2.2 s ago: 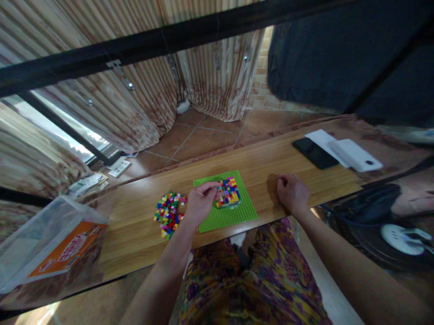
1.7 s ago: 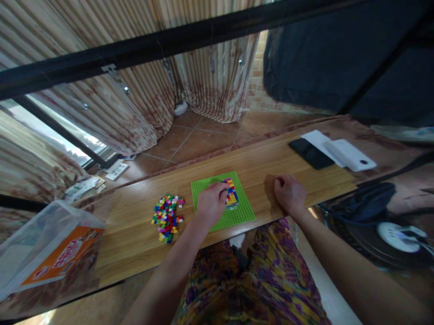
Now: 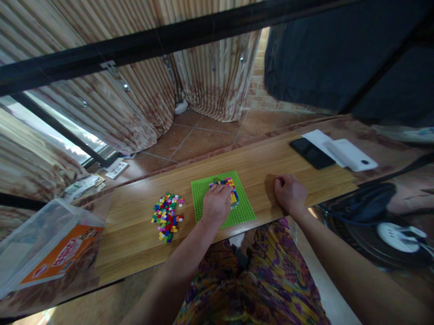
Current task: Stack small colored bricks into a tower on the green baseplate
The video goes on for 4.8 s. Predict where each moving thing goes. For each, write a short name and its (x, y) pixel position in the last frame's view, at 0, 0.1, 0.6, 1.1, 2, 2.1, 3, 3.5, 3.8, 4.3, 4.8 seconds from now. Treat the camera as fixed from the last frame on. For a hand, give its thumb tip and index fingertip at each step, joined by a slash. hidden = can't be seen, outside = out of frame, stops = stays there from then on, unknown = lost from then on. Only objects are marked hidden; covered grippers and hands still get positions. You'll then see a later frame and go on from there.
small blue brick: hidden hidden hidden hidden hidden hidden (182, 210) (184, 210) (184, 211) (188, 202) (226, 188)
left hand: (229, 193)/(234, 191) (229, 192)/(234, 191) (217, 195)/(225, 189) (175, 220)/(181, 217) (180, 214)/(183, 209) (181, 212)/(183, 206) (184, 206)/(185, 206) (185, 205)/(188, 205) (183, 206)/(188, 204) (185, 206)/(191, 199) (221, 191)/(227, 186)

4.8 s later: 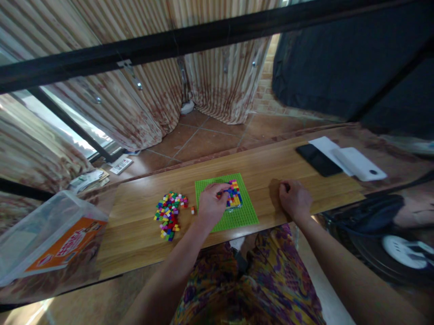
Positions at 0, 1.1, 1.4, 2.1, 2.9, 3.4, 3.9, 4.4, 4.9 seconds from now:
left hand: (225, 193)/(232, 188) (234, 193)/(240, 193) (234, 194)/(240, 195) (233, 196)/(239, 195) (231, 200)/(239, 194) (183, 215)/(190, 209) (192, 211)/(195, 212) (189, 214)/(195, 212) (188, 209)/(192, 203)

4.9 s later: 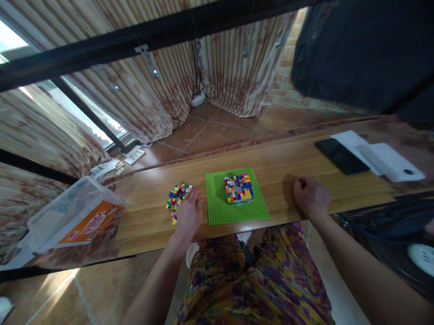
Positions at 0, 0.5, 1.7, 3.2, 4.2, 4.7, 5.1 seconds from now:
small orange brick: (203, 199) (203, 199) (203, 199) (203, 199) (203, 199) (214, 189) (224, 181)
left hand: (198, 200)/(202, 194) (222, 190)/(225, 188) (241, 183)/(249, 177) (242, 181)/(245, 178) (195, 200)/(200, 197) (200, 201)/(203, 203) (222, 182)/(227, 183)

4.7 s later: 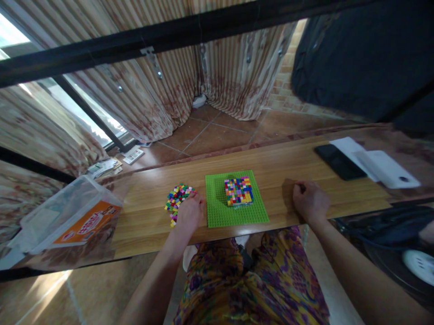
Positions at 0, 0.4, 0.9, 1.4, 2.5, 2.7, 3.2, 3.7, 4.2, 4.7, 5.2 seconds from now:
small orange brick: (214, 193) (224, 184) hidden hidden hidden hidden hidden hidden hidden hidden hidden
small red brick: hidden hidden hidden hidden hidden hidden (196, 197) (196, 197) (196, 197) (202, 194) (231, 181)
left hand: (200, 203)/(202, 205) (222, 185)/(227, 186) (237, 179)/(239, 182) (237, 179)/(242, 180) (238, 179)/(241, 179) (237, 180)/(241, 181) (228, 184)/(232, 175) (189, 199)/(196, 198) (192, 200)/(195, 200) (199, 197)/(203, 198) (229, 184)/(232, 186)

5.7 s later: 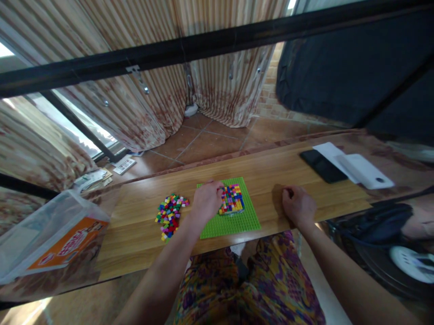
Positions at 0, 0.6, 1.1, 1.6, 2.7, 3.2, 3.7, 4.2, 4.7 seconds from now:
left hand: (220, 190)/(225, 191) (224, 187)/(231, 186) (228, 188)/(232, 189) (227, 190)/(232, 189) (230, 187)/(234, 187) (215, 188)/(220, 187) (223, 189)/(227, 189) (225, 188)/(229, 192) (225, 188)/(230, 193)

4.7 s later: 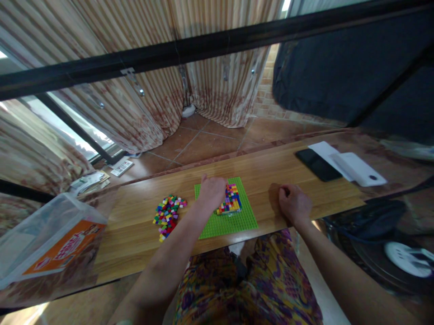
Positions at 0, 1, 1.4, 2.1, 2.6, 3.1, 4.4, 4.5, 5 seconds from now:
left hand: (222, 188)/(227, 193) (221, 185)/(227, 188) (224, 185)/(225, 195) (224, 186)/(227, 194) (223, 187)/(229, 189) (184, 196)/(190, 192) (184, 205)/(185, 206) (184, 204)/(185, 206) (208, 195)/(210, 196)

